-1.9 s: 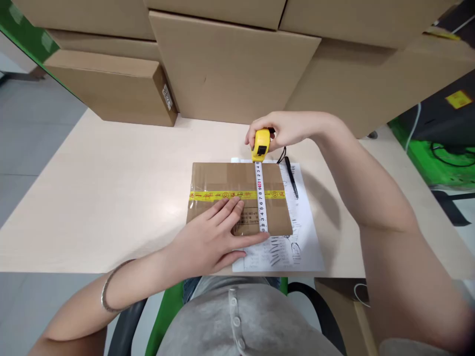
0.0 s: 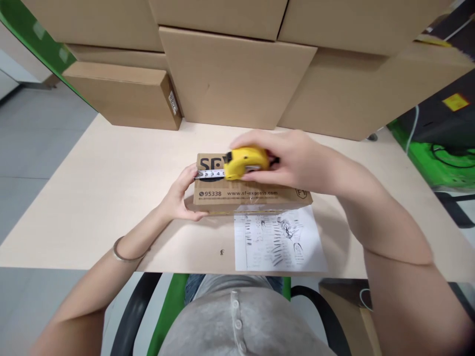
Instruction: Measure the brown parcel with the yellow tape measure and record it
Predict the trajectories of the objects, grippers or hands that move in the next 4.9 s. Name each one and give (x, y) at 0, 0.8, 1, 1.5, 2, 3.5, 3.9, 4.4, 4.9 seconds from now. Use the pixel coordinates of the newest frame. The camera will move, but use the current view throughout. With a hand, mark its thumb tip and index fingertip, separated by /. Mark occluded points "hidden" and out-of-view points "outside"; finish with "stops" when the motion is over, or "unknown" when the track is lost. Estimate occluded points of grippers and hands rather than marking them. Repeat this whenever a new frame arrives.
small brown parcel with yellow tape: (251, 185) (250, 184) (249, 183) (247, 188) (248, 204) (243, 192) stops
yellow tape measure: (246, 163) (333, 166) (335, 164) (208, 165) (248, 204) (245, 191) stops
black pen: (291, 172) (291, 172) (291, 172) (291, 172) (291, 172) (305, 169) (329, 191) stops
left hand: (207, 219)/(194, 171) (204, 218)/(195, 172) (206, 218)/(197, 172) (210, 215)/(190, 153) (210, 181)/(210, 178) (201, 168)/(212, 168) stops
right hand: (245, 178)/(230, 158) (329, 178)/(323, 155) (331, 179)/(323, 156) (210, 173)/(191, 162) (238, 210)/(234, 193) (300, 180)/(301, 192) (288, 197)/(301, 198) stops

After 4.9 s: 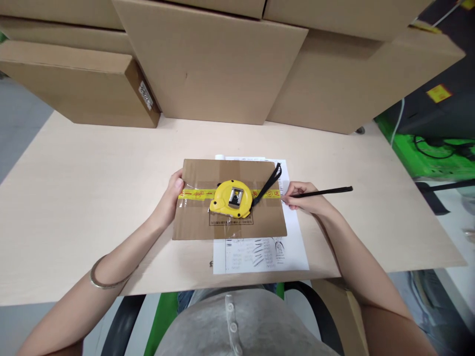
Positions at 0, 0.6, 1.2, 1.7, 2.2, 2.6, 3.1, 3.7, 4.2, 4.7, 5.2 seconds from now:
yellow tape measure: (232, 199) (232, 199) (232, 199) (232, 199) (234, 201) (191, 181) (271, 181) (248, 190) (227, 197) (271, 217) (256, 142)
black pen: (319, 193) (319, 192) (319, 190) (280, 181) (275, 168) stops
left hand: (182, 174)/(195, 170) (181, 175)/(194, 173) (182, 175)/(194, 173) (180, 176)/(193, 168) (167, 178)/(197, 178) (159, 175)/(191, 162) (184, 189)/(197, 178) (183, 187)/(196, 177) (169, 187)/(195, 173) (241, 258)/(242, 234) (244, 263)/(263, 237)
right hand: (279, 201)/(291, 200) (279, 201)/(290, 200) (278, 199)/(292, 199) (276, 189)/(293, 205) (223, 219)/(231, 188) (185, 198)/(177, 172) (260, 198)/(260, 180) unknown

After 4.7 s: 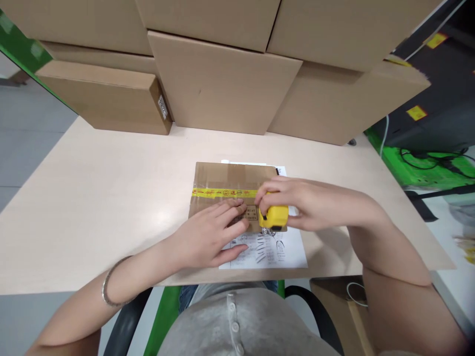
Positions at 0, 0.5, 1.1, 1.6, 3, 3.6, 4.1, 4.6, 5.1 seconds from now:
small brown parcel with yellow tape: (237, 198) (238, 198) (238, 198) (237, 196) (251, 199) (251, 198) (251, 199) (233, 208) (234, 201)
yellow tape measure: (274, 214) (260, 150) (274, 210) (296, 177) (328, 188) (334, 185) (246, 174) (247, 174) (231, 205)
left hand: (248, 248)/(249, 228) (251, 254)/(267, 232) (254, 259)/(267, 230) (192, 164)/(200, 176) (206, 234)/(202, 189) (207, 233)/(203, 189) (207, 236)/(190, 175) (193, 174)/(201, 169) (198, 172)/(205, 172)
right hand: (283, 213)/(266, 221) (268, 152)/(253, 152) (284, 210)/(267, 208) (295, 175)/(287, 176) (323, 202)/(315, 175) (331, 198)/(324, 173) (243, 190)/(234, 165) (239, 196)/(226, 155) (244, 191)/(239, 173)

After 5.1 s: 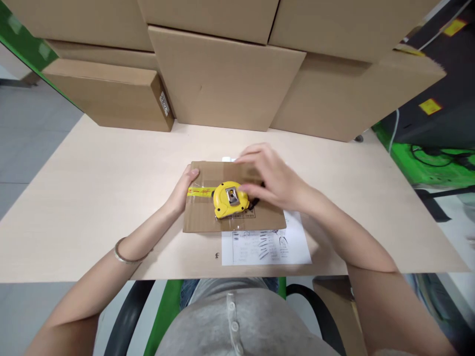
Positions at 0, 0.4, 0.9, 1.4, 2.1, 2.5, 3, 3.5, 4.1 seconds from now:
yellow tape measure: (231, 200) (230, 200) (230, 200) (230, 200) (230, 200) (230, 200) (230, 200) (231, 200) (204, 182)
black pen: hidden (284, 179) (320, 194) (321, 195) (320, 196) (321, 197) (284, 178) (271, 164) hidden
left hand: (198, 167)/(205, 168) (193, 168)/(203, 163) (196, 166)/(206, 165) (197, 166)/(207, 164) (196, 165)/(209, 166) (196, 165)/(210, 166) (194, 166)/(204, 162) (179, 175)/(205, 172) (180, 176)/(201, 171)
right hand: (242, 185)/(239, 167) (281, 188)/(293, 196) (285, 196)/(296, 198) (281, 198)/(296, 200) (282, 198)/(295, 200) (281, 197)/(295, 200) (276, 188)/(294, 202) (228, 219)/(222, 184) (195, 194)/(188, 174)

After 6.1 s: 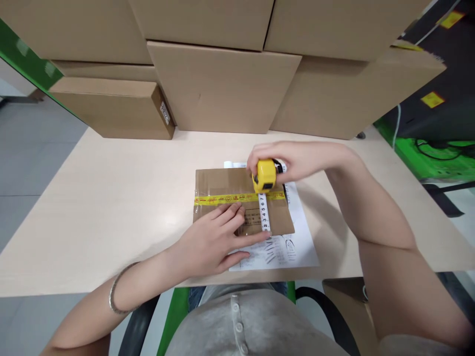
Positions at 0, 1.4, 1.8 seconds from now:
yellow tape measure: (265, 175) (305, 180) (340, 173)
left hand: (249, 254)/(270, 234) (195, 184)/(211, 175) (203, 229)/(191, 179)
right hand: (271, 181)/(255, 178) (294, 186)/(298, 184) (319, 188)/(324, 172)

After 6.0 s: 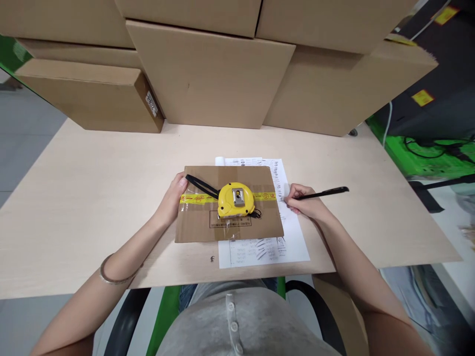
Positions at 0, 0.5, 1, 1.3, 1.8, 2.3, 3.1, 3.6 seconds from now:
yellow tape measure: (236, 200) (236, 200) (243, 201) (199, 186) (274, 180) (301, 189) (215, 179) (275, 231)
black pen: (319, 194) (275, 179) hidden hidden hidden (273, 180) stops
left hand: (182, 177)/(195, 175) (164, 189)/(174, 178) (187, 200)/(194, 182) (161, 186)/(192, 174) (185, 193)/(194, 181) (184, 193)/(191, 180) (172, 201)/(194, 178) (244, 260)/(246, 238)
right hand: (279, 197)/(294, 201) (275, 180)/(285, 192) (230, 222)/(235, 189) (187, 205)/(186, 177) (259, 197)/(261, 181) (286, 200)/(289, 187) (209, 201)/(205, 183) (281, 237)/(265, 237)

